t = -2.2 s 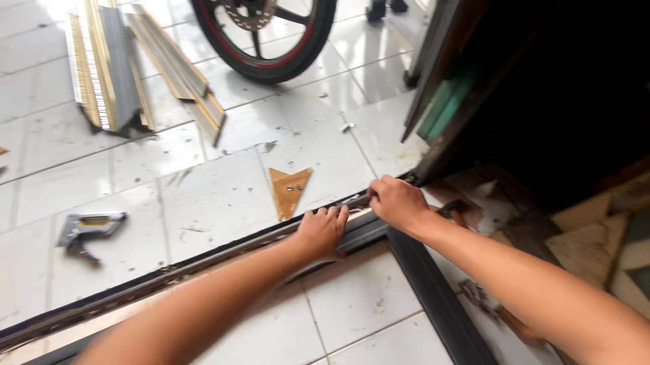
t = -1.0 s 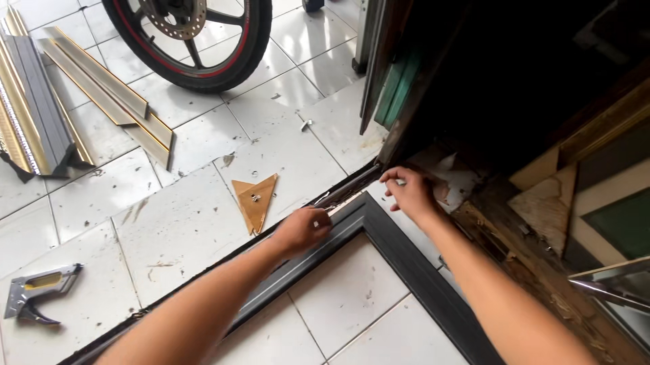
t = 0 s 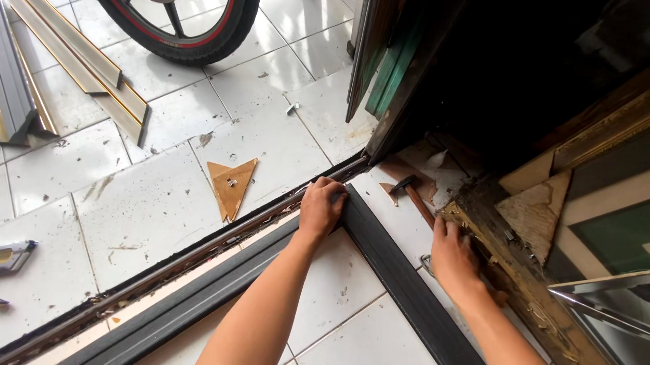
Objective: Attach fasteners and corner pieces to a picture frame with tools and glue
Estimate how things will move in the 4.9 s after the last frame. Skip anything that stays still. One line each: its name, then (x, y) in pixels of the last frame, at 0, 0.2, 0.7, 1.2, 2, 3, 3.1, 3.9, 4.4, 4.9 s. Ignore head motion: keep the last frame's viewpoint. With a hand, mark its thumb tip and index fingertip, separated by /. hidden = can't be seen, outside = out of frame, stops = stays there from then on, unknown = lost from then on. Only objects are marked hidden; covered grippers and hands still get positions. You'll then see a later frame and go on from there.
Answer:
wooden-handled hammer: (428, 215) (427, 221) (375, 226) (381, 226) (383, 214) (375, 221) (372, 226) (425, 226) (426, 232) (426, 232)
left hand: (344, 197)/(345, 194) (344, 198)/(344, 194) (343, 196)/(346, 192) (343, 196)/(345, 194) (355, 187)/(329, 186) (352, 187)/(330, 185) (357, 184)/(327, 183) (237, 186)/(237, 182) (304, 175)/(301, 178) (352, 175)/(356, 184)
right hand: (440, 253)/(441, 223) (429, 242)/(436, 230) (389, 251)/(383, 217) (389, 249)/(392, 216) (392, 246)/(392, 212) (388, 251)/(383, 215) (385, 256)/(379, 221) (379, 225)/(381, 206) (373, 208)/(371, 197) (359, 188)/(357, 178)

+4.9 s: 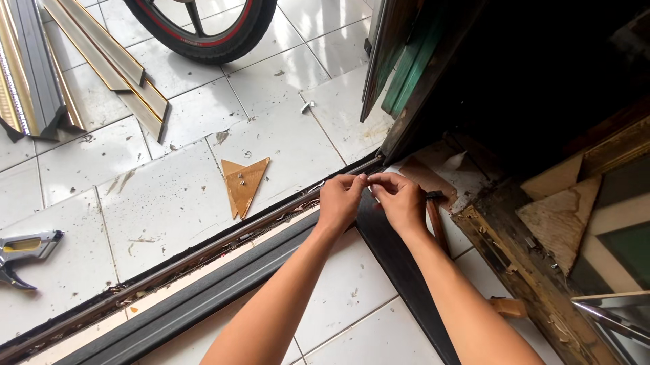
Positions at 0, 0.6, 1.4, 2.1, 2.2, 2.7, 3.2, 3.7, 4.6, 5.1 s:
wooden-handled hammer: (440, 233) (440, 233) (419, 215) (397, 215) (388, 221) (387, 221) (397, 213) (388, 223) (440, 228) (441, 236)
left hand: (365, 174)/(369, 183) (359, 195)/(360, 192) (359, 193)/(361, 191) (355, 193)/(359, 191) (357, 193)/(360, 190) (366, 184)/(351, 181) (371, 183)/(348, 187) (368, 183)/(352, 188) (309, 189)/(310, 189) (230, 213)/(230, 211)
right hand: (372, 187)/(370, 177) (366, 193)/(367, 192) (419, 241)/(426, 207) (401, 244)/(404, 208) (396, 246)/(393, 211) (394, 248)/(392, 214) (398, 240)/(404, 205) (394, 248)/(395, 213) (409, 235)/(406, 218) (265, 179)/(266, 178)

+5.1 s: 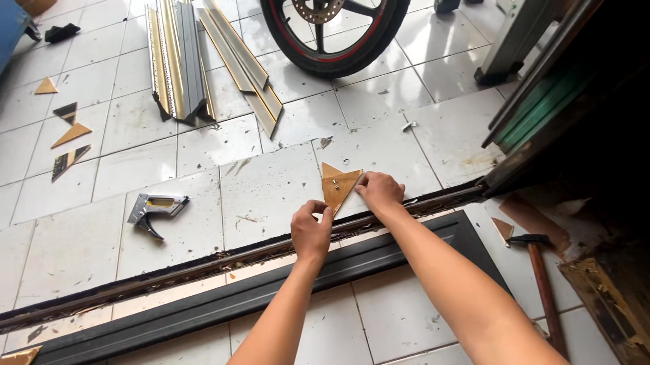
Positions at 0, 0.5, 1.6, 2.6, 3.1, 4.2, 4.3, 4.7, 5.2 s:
wooden-handled hammer: (543, 286) (543, 286) (543, 286) (511, 257) (501, 245) (485, 248) (494, 246) (480, 249) (481, 251)
left hand: (328, 211)/(327, 210) (386, 217)/(383, 217) (453, 217)/(454, 214) (451, 216)/(454, 215) (450, 217)/(453, 214) (464, 209)/(444, 207) (465, 209)/(444, 207) (468, 208)/(443, 207) (462, 211)/(443, 207)
right hand: (358, 188)/(358, 186) (421, 185)/(419, 182) (468, 220)/(471, 196) (512, 278)/(512, 245) (503, 268)/(501, 233) (485, 271)/(487, 237) (494, 265)/(499, 233) (482, 273)/(483, 238) (483, 273)/(485, 237)

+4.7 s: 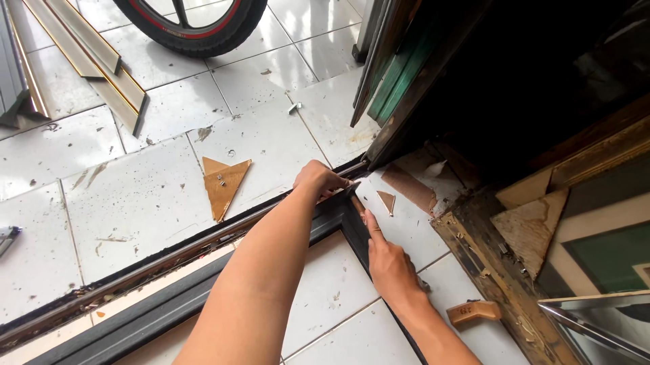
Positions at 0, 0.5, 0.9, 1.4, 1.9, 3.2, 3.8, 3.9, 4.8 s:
wooden-handled hammer: (367, 222) (368, 224) (419, 233) (417, 248) stops
black picture frame: (344, 213) (344, 213) (350, 207) (343, 201) (343, 201) (367, 200) (355, 209) (353, 204) (348, 200)
small wooden block: (473, 311) (473, 311) (473, 311) (473, 311) (473, 311) (473, 311) (487, 312) (490, 300) (333, 254)
left hand: (355, 184)/(334, 187) (351, 187)/(334, 187) (349, 190)/(338, 194) (222, 227)/(218, 232) outside (245, 266)/(240, 245) (336, 242)/(330, 223) (333, 249)/(327, 210) (292, 279)/(280, 223)
right hand: (371, 244)/(369, 211) (372, 244)/(370, 210) (422, 254)/(422, 223) (327, 233)/(321, 217) (30, 320)/(45, 309) (321, 233)/(318, 228) (459, 317)/(467, 314) (465, 315)/(471, 313) (309, 288)/(325, 255)

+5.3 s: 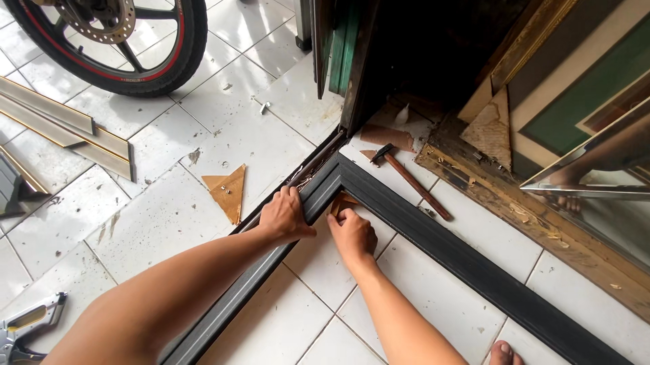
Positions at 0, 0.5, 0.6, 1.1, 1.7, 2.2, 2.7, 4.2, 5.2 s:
left hand: (320, 238)/(292, 201) (319, 238)/(292, 203) (320, 236)/(293, 201) (317, 235)/(292, 202) (316, 236)/(292, 203) (293, 211)/(275, 203) (205, 240)/(198, 233) (258, 209)/(255, 206) (336, 185)/(335, 181)
right hand: (329, 219)/(339, 223) (330, 213)/(341, 210) (331, 213)/(340, 209) (338, 198)/(336, 200) (333, 203)/(332, 208) (339, 201)/(332, 209) (223, 195)/(228, 190) (308, 162)/(313, 156) (347, 183)/(341, 149)

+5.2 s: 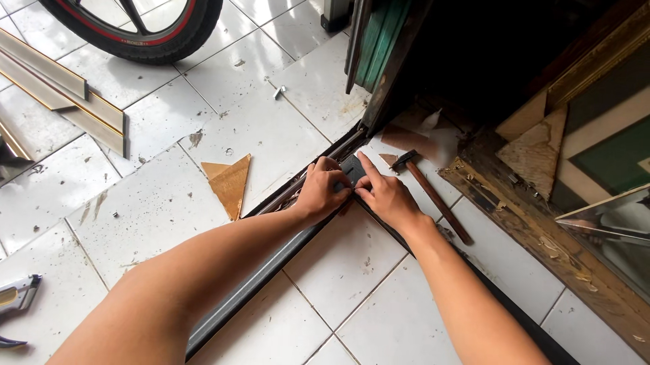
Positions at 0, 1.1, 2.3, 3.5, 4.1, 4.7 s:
wooden-handled hammer: (434, 196) (434, 196) (434, 196) (421, 195) (380, 225) (380, 220)
left hand: (350, 193)/(349, 188) (341, 194)/(341, 189) (342, 194)/(344, 188) (348, 193)/(349, 192) (348, 193)/(350, 191) (355, 177)/(330, 163)
right hand: (361, 191)/(360, 153) (361, 180)/(361, 178) (362, 190)/(354, 187) (416, 214)/(424, 194) (383, 250)/(378, 213) (385, 248)/(381, 211)

